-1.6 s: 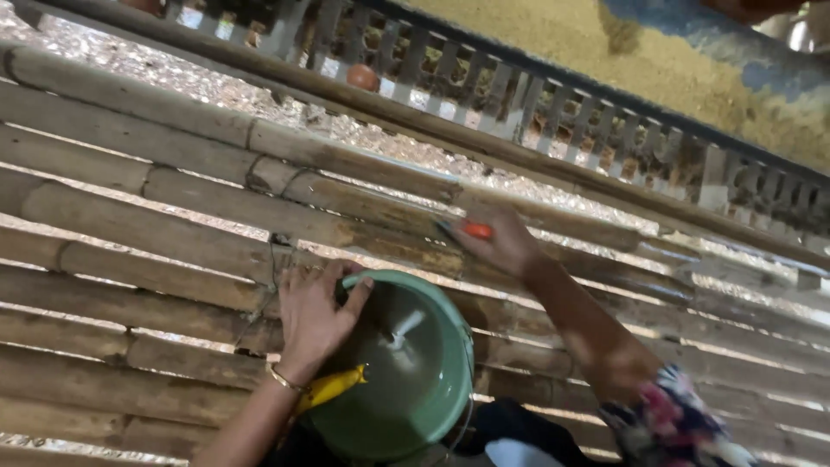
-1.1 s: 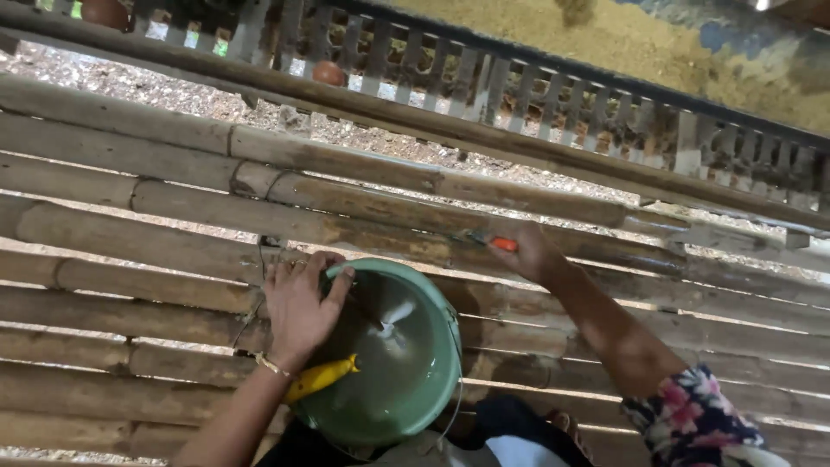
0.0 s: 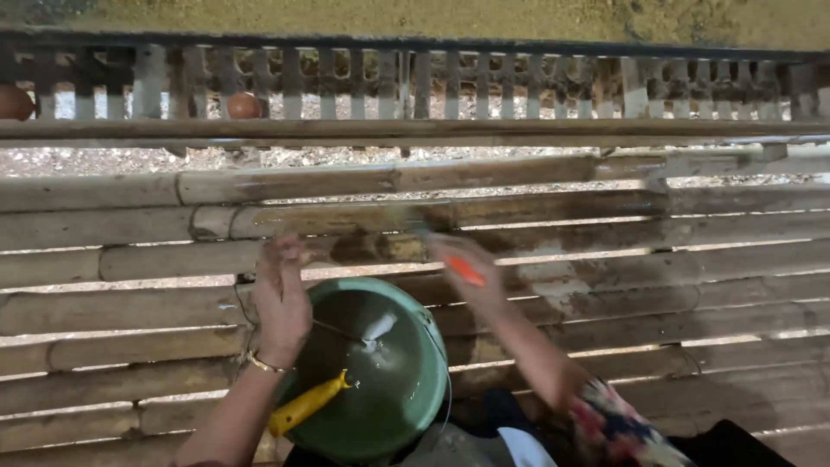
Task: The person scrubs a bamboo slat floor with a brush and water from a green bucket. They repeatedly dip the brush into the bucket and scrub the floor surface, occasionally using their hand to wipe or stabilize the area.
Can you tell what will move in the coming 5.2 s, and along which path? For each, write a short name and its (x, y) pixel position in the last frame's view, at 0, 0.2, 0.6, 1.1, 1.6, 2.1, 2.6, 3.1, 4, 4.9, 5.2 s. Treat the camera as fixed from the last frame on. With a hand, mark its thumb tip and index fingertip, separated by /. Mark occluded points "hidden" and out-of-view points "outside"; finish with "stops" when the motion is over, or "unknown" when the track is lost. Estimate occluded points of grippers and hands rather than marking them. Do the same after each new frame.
paintbrush with orange handle: (433, 244) (370, 242) (373, 241) (470, 248) (402, 257) (398, 256) (444, 253) (484, 225) (437, 210) (402, 233) (265, 212)
left hand: (289, 254)/(298, 238) (278, 251)/(281, 242) (281, 248)/(283, 245) (313, 240)/(305, 243) (330, 239)/(311, 252) (363, 262)/(343, 248) (357, 247)/(348, 247) (295, 238)/(304, 238) (235, 248)/(250, 242) (193, 278)/(214, 261) (196, 277)/(216, 259)
right hand: (427, 260)/(433, 244) (375, 256)/(373, 243) (382, 252)/(382, 236) (468, 262)/(468, 254) (418, 267)/(417, 264) (402, 282)/(401, 269) (485, 248)/(487, 234) (482, 231)/(483, 221) (458, 202)/(463, 203) (396, 235)/(400, 227) (276, 228)/(266, 214)

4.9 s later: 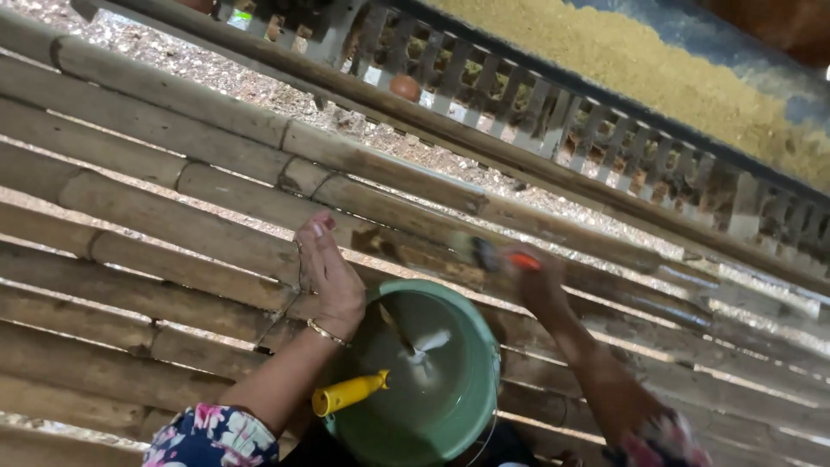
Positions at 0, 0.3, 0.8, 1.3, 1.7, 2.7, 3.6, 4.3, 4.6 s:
paintbrush with orange handle: (497, 257) (382, 187) (547, 268) (556, 282) (448, 243) (436, 234) (486, 276) (399, 250) (467, 274)
left hand: (316, 225)/(329, 215) (319, 225)/(331, 214) (335, 220)/(349, 216) (341, 223)/(344, 220) (340, 222)/(351, 211) (348, 220)/(361, 212) (398, 303)/(371, 316) (361, 263)/(366, 286) (363, 267)/(359, 277)
right hand: (490, 256)/(496, 251) (386, 206)/(383, 189) (543, 278)/(543, 263) (544, 282)/(552, 274) (450, 242)/(458, 232) (442, 248)/(438, 245) (488, 287)/(495, 269) (403, 261)/(399, 257) (465, 281)/(466, 281)

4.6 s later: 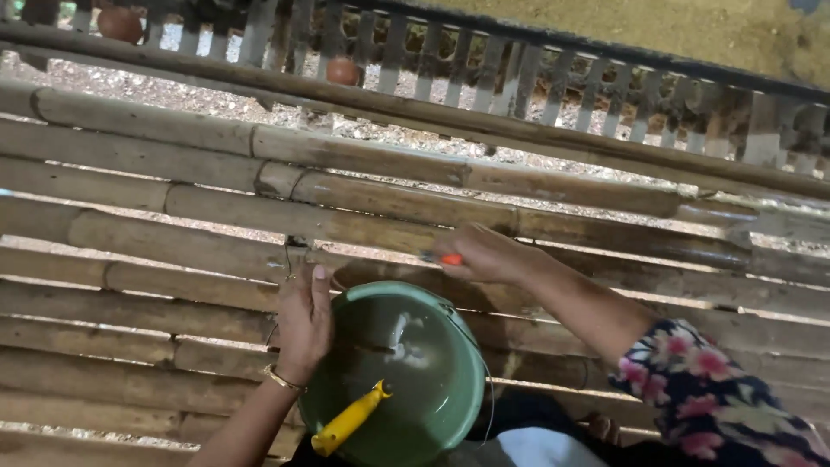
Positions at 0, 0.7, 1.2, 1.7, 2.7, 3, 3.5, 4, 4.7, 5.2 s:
paintbrush with orange handle: (437, 257) (346, 250) (429, 262) (443, 262) (481, 342) (407, 361) (459, 402) (497, 290) (471, 240) (549, 262)
left hand: (320, 268)/(327, 276) (318, 257)/(326, 245) (332, 258)/(333, 256) (319, 255)/(320, 240) (295, 256)/(308, 245) (295, 258)/(306, 249) (286, 262)/(311, 266) (287, 259)/(306, 244) (292, 270)/(303, 244) (320, 259)/(327, 248)
right hand: (435, 265)/(439, 263) (351, 260)/(351, 264) (437, 275)/(432, 265) (450, 278)/(454, 263) (493, 362)/(492, 350) (413, 375)/(411, 365) (501, 421)/(464, 408) (489, 311)/(480, 301) (469, 249)/(473, 237) (545, 266)/(545, 256)

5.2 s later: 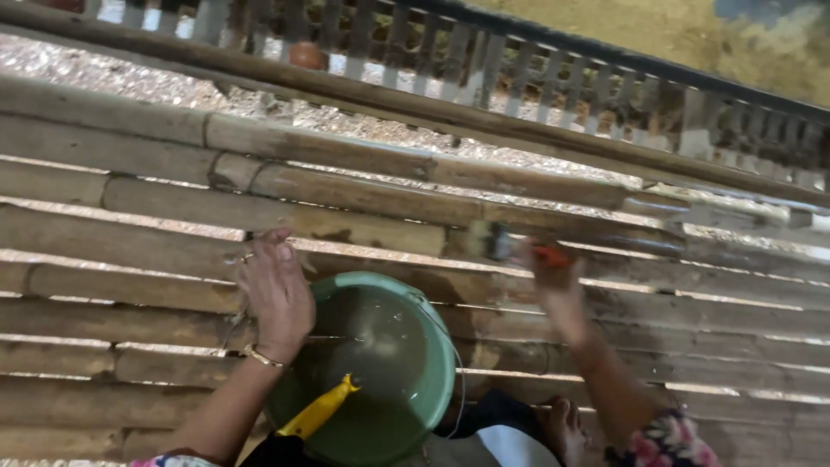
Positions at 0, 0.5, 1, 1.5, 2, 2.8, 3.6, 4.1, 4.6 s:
paintbrush with orange handle: (514, 248) (512, 278) (515, 284) (523, 276) (524, 275) (528, 246) (593, 287) (655, 319) (646, 312)
left hand: (286, 245)/(292, 236) (418, 258)/(404, 243) (449, 230)/(427, 246) (437, 209)/(413, 216) (428, 210)/(399, 198) (425, 217)/(402, 205) (569, 299)/(543, 280) (639, 326)/(616, 314) (665, 322)/(646, 315)
right hand: (510, 252)/(510, 242) (504, 302)/(508, 294) (508, 297)/(514, 287) (510, 293)/(512, 280) (510, 290)/(520, 280) (523, 257)/(525, 252) (595, 313)/(597, 295) (655, 324)/(659, 308) (649, 336)/(666, 311)

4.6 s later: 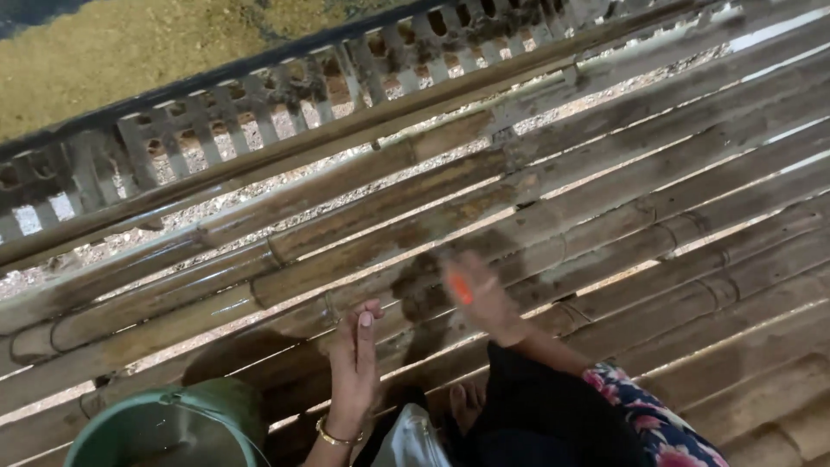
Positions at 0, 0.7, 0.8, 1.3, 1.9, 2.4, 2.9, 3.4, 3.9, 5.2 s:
paintbrush with orange handle: (450, 269) (501, 196) (467, 213) (434, 254) (465, 217) (510, 157) (489, 145) (493, 182) (451, 224) (267, 327)
green plastic bucket: (166, 438) (166, 438) (166, 438) (166, 438) (166, 438) (166, 438) (166, 438) (166, 438) (166, 438) outside
left hand: (365, 318)/(380, 304) (379, 318)/(395, 305) (371, 321)/(388, 310) (358, 322)/(381, 320) (358, 320)/(383, 313) (353, 327)/(377, 312) (346, 335)/(374, 325) (341, 325)/(363, 314) (337, 316)/(360, 303) (180, 405)/(181, 388)
right hand: (465, 290)/(467, 258) (502, 213)/(488, 210) (464, 230)/(459, 225) (439, 259)/(432, 255) (456, 232)/(450, 216) (507, 158)/(515, 154) (484, 142)/(497, 133) (483, 193)/(507, 179) (451, 225)/(449, 221) (266, 333)/(273, 314)

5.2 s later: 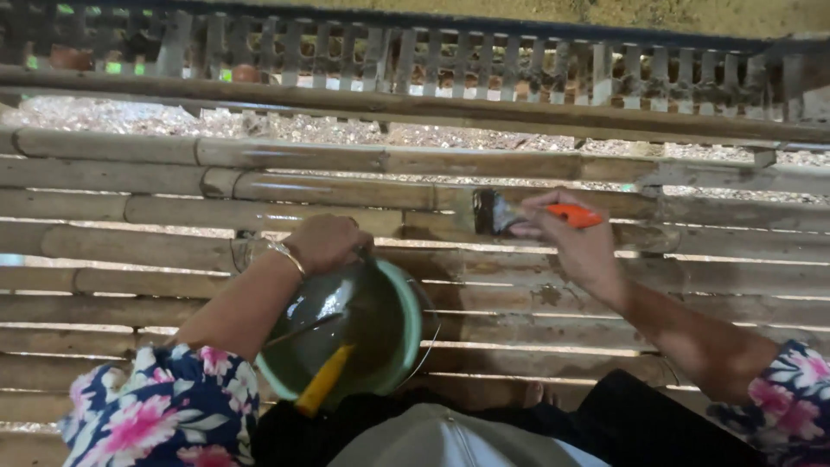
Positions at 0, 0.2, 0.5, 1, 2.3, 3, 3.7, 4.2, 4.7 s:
paintbrush with orange handle: (521, 213) (521, 219) (531, 200) (460, 232) (602, 199) (522, 185) (525, 224) (566, 233) (615, 226)
green plastic bucket: (340, 330) (350, 321) (362, 285) (371, 256) (366, 245) stops
left hand: (361, 262)/(362, 251) (360, 248)/(356, 234) (363, 215)/(355, 197) (362, 188)/(355, 172) (482, 213)/(437, 184) (480, 220)/(437, 186) stops
right hand: (526, 215)/(526, 207) (527, 216)/(526, 206) (530, 208)/(530, 197) (466, 247)/(459, 229) (598, 210)/(594, 201) (523, 194)/(517, 182) (534, 269)/(512, 246) (562, 261)/(556, 255) (622, 242)/(612, 244)

